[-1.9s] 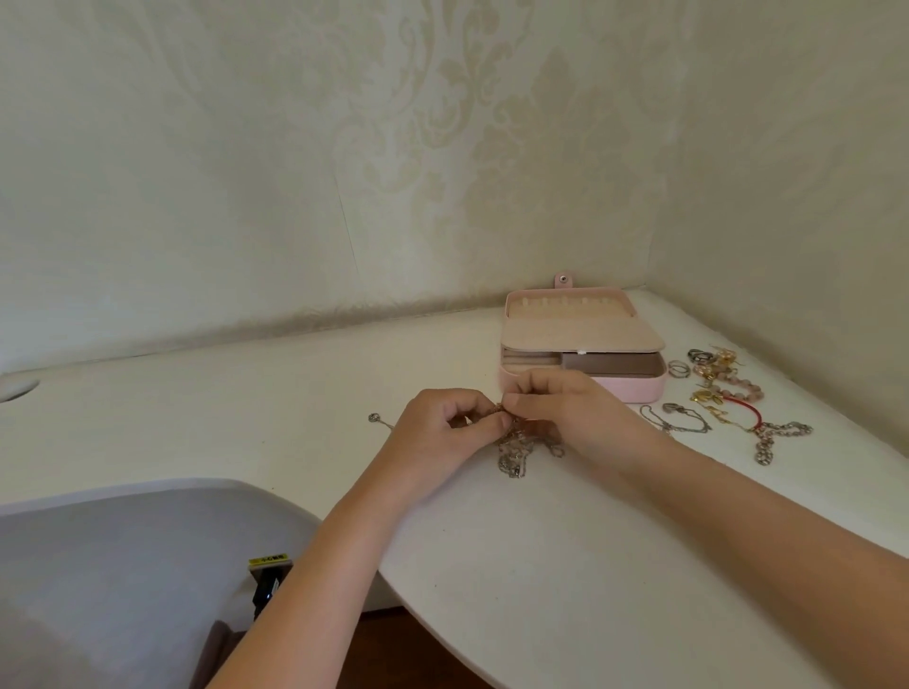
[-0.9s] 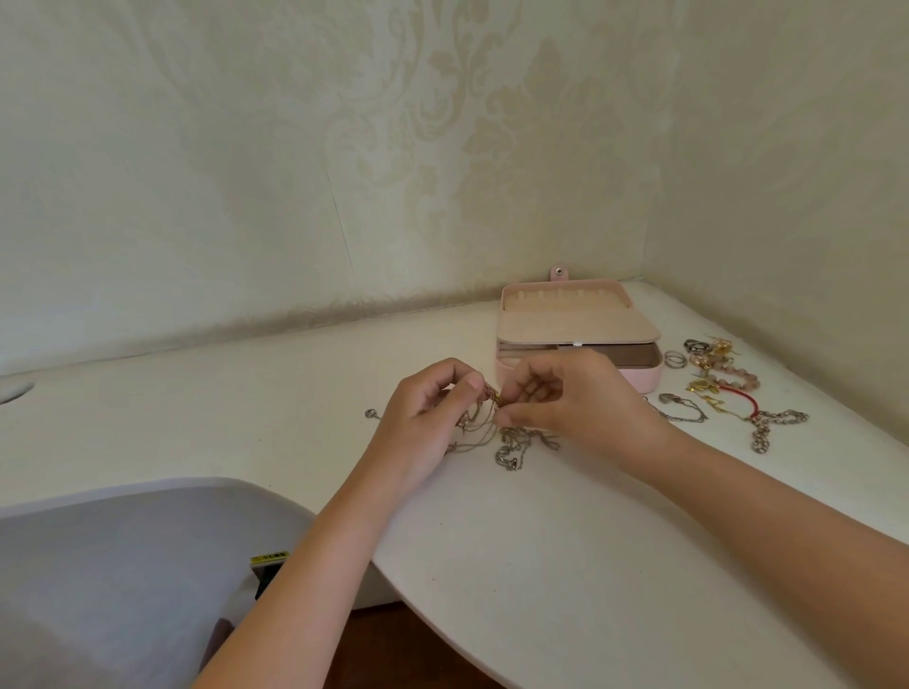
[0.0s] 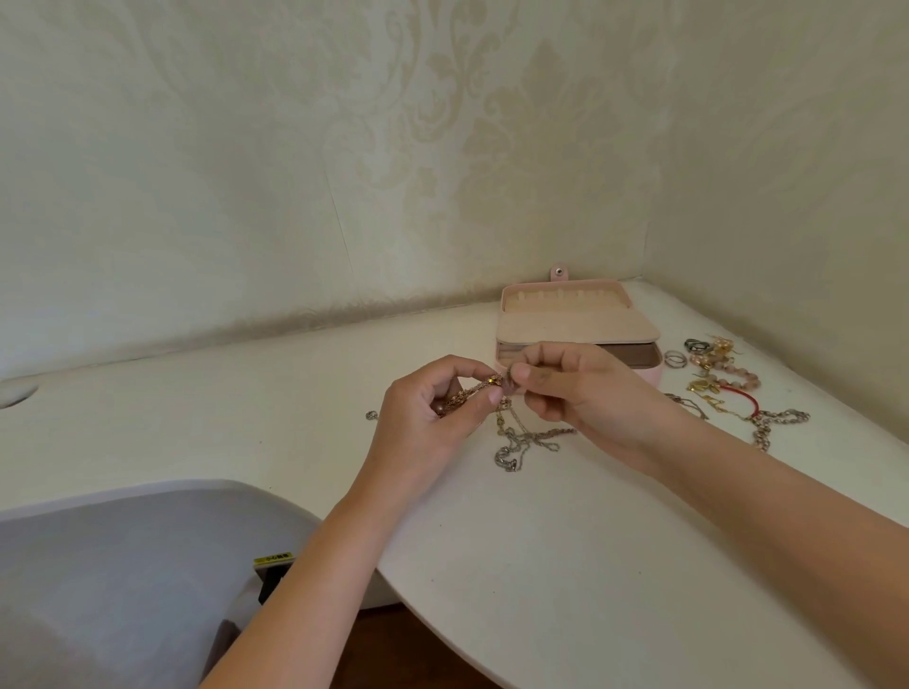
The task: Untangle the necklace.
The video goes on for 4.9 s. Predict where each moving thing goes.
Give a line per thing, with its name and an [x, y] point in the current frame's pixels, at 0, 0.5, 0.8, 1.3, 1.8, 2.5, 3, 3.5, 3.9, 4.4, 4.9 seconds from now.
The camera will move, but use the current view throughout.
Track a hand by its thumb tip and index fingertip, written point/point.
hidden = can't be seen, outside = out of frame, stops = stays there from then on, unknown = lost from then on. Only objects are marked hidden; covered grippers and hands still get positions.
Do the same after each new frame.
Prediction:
tangled gold necklaces with pearls: [480, 398] [487, 401] [479, 423] [507, 408] [497, 421] [493, 413] [477, 410] [480, 405] [473, 392] [472, 381] [429, 343]
left hand: [503, 387]/[500, 383] [477, 384]/[479, 395] [489, 392]/[489, 398] [501, 398]/[499, 410] [494, 394]/[495, 415] [490, 386]/[503, 387] [479, 381]/[484, 378] [486, 404]/[463, 403] [461, 390]/[431, 371] [475, 333]/[438, 346] [411, 301]/[415, 313]
right hand: [507, 370]/[508, 386] [510, 382]/[517, 378] [491, 403]/[496, 394] [523, 394]/[511, 391] [494, 419]/[498, 404] [504, 381]/[507, 387] [532, 344]/[541, 354] [527, 340]/[536, 349] [532, 326]/[554, 331] [553, 332]/[563, 344] [598, 296]/[597, 328]

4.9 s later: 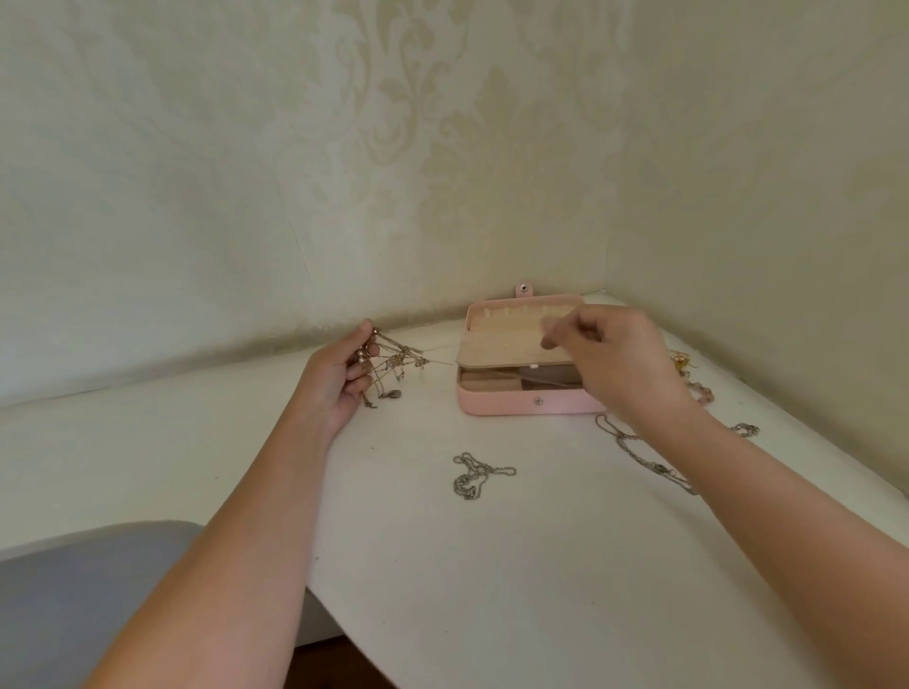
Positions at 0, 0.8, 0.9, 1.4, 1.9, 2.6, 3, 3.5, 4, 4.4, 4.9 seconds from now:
tangled gold necklaces with pearls: [391, 367] [363, 386] [366, 386] [404, 428] [440, 470] [454, 425] [463, 429] [443, 446] [441, 464] [456, 450] [478, 449]
silver chain necklace: [474, 476] [471, 470] [475, 473] [642, 557] stops
left hand: [371, 325]/[375, 338] [358, 338]/[366, 325] [368, 346]/[377, 330] [412, 392]/[437, 380] [465, 430]/[470, 428] [437, 377]/[441, 381] [440, 375]/[434, 364] [441, 418]/[450, 400] [441, 411]/[468, 394] [424, 409]/[443, 383] [449, 421]/[474, 409]
right hand: [550, 319]/[549, 351] [463, 480]/[433, 488] [458, 487]/[442, 493] [567, 471]/[605, 482] [458, 430]/[453, 444] [506, 348]/[492, 377] [513, 359]/[497, 377] [440, 449]/[452, 424] [426, 458]/[426, 448] [457, 396]/[459, 400] [464, 380]/[456, 386]

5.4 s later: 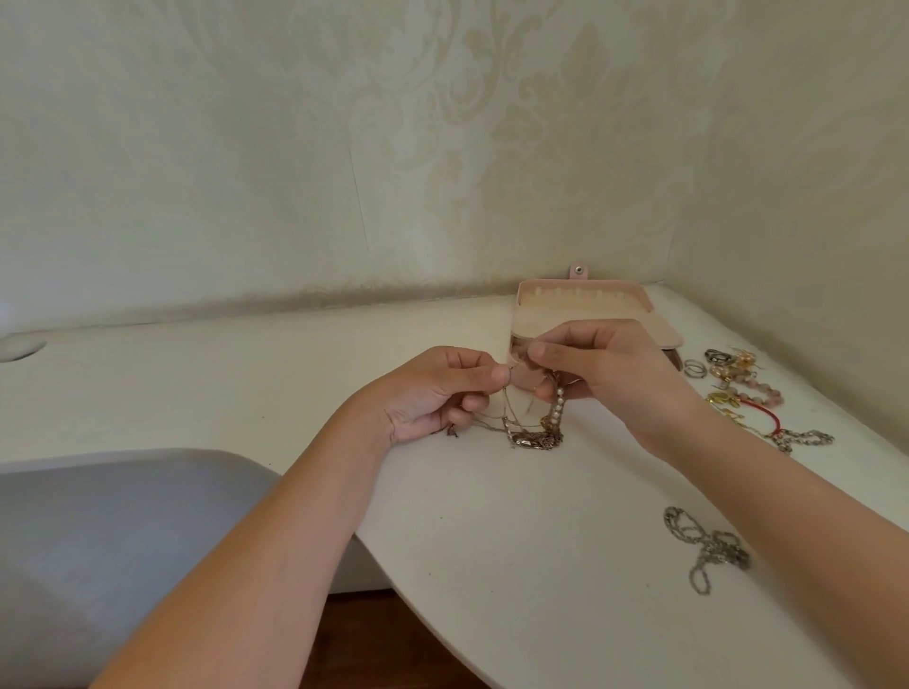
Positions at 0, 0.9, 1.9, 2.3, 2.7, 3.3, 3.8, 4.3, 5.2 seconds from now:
tangled gold necklaces with pearls: [535, 426] [517, 414] [503, 418] [501, 407] [514, 415] [506, 413] [499, 416] stops
left hand: [524, 389]/[494, 389] [478, 318]/[473, 337] [518, 382]/[527, 374] [510, 356]/[523, 365] [506, 340]/[493, 368] [498, 339]/[493, 362] [514, 356]/[498, 366] [520, 371]/[522, 374] [523, 381]/[517, 383]
right hand: [528, 350]/[522, 362] [525, 376]/[517, 365] [527, 357]/[522, 347] [538, 350]/[521, 324] [532, 369]/[521, 354] [539, 337]/[529, 328] [536, 356]/[528, 336] [526, 358]/[524, 355] [532, 344]/[524, 347]

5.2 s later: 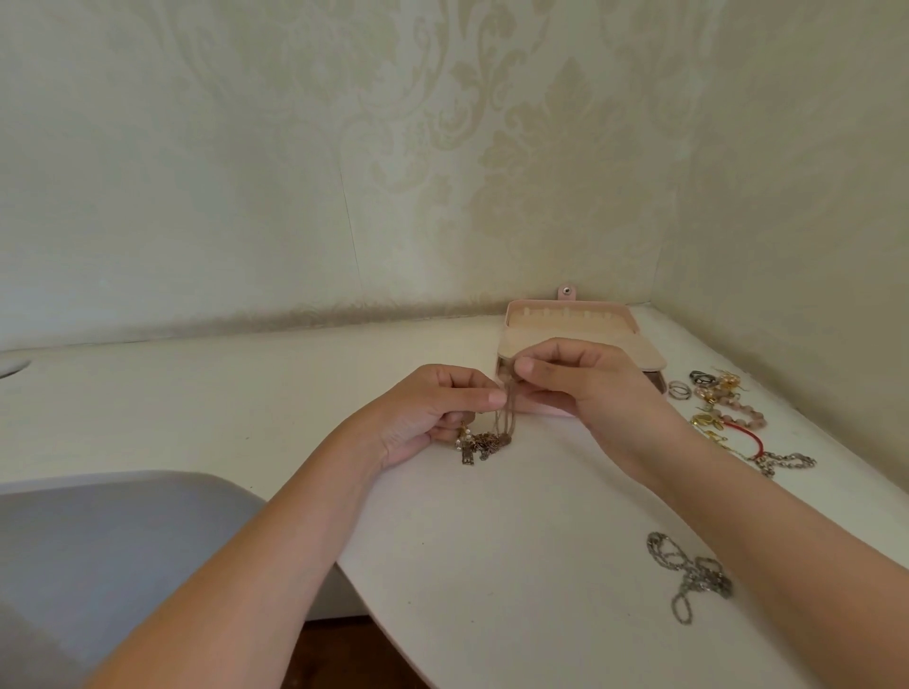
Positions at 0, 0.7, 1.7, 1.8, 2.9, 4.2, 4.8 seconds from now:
tangled gold necklaces with pearls: [483, 440] [481, 437] [482, 437] [485, 437] [486, 439] [489, 435] [491, 415]
left hand: [506, 403]/[501, 405] [510, 405]/[495, 399] [508, 391]/[498, 385] [496, 380]/[484, 378] [493, 387]/[462, 385] [445, 359]/[442, 356] [412, 323]/[408, 339]
right hand: [516, 367]/[508, 369] [572, 311]/[563, 322] [553, 327]/[553, 341] [542, 336]/[546, 341] [495, 377]/[495, 357] [533, 346]/[521, 365] [556, 327]/[567, 352]

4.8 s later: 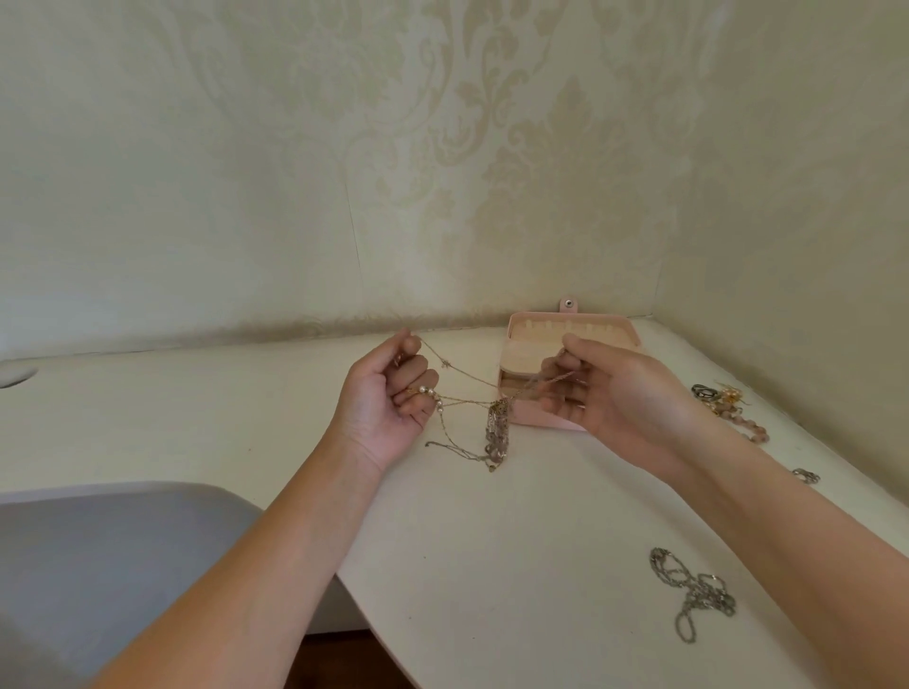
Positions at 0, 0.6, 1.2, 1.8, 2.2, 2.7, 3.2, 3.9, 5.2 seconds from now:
tangled gold necklaces with pearls: [493, 428] [522, 418] [542, 477] [504, 473] [505, 479] [528, 452] [528, 451] [406, 426] [455, 488]
left hand: [415, 335]/[411, 352] [386, 355]/[388, 326] [440, 392]/[450, 357] [388, 402]/[405, 405] [471, 443]/[483, 405] [476, 460]/[482, 413] [472, 471]/[451, 412] [370, 420]/[334, 374] [474, 539]/[423, 427]
right hand: [557, 340]/[569, 366] [577, 328]/[535, 336] [596, 425]/[606, 441] [506, 416]/[486, 407] [486, 477]/[501, 463] [569, 423]/[557, 429] [612, 413]/[605, 416] [629, 429]/[621, 443] [452, 494]/[441, 478]

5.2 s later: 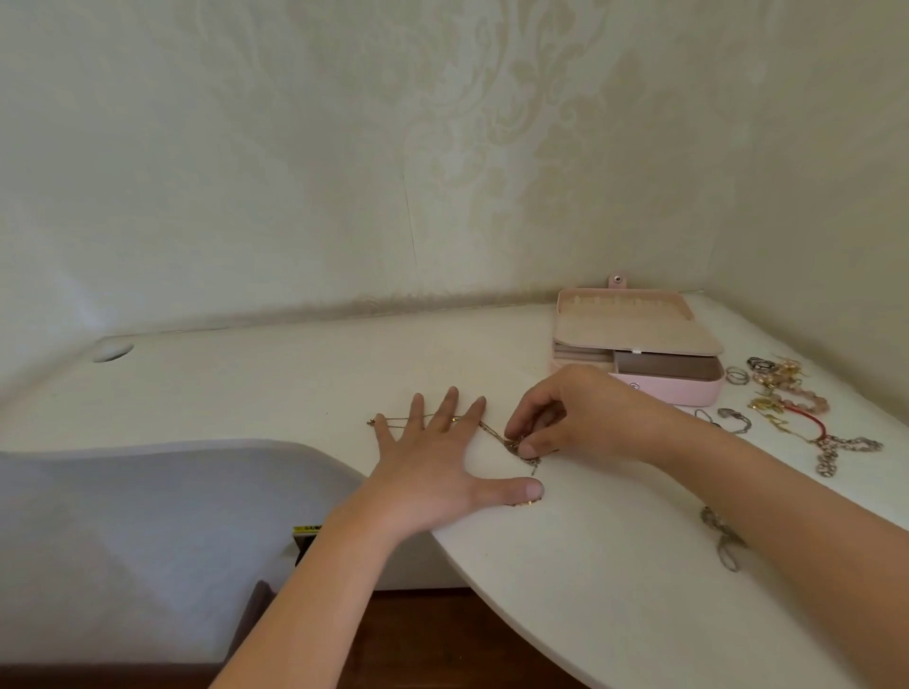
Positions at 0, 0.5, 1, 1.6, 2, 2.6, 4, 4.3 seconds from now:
tangled gold necklaces with pearls: [517, 449] [526, 429] [524, 409] [534, 392] [529, 414] [539, 415] [528, 402] [526, 403]
left hand: [539, 492]/[482, 395] [531, 435]/[492, 389] [536, 395]/[538, 378] [509, 369]/[516, 391] [531, 392]/[512, 388] [549, 398]/[538, 390] [521, 381]/[523, 386] [517, 373]/[521, 387]
right hand: [515, 454]/[505, 439] [526, 421]/[521, 413] [530, 378]/[531, 365] [545, 363]/[532, 366] [526, 381]/[530, 382] [531, 368]/[528, 379] [531, 379]/[512, 337] [529, 386]/[537, 368]

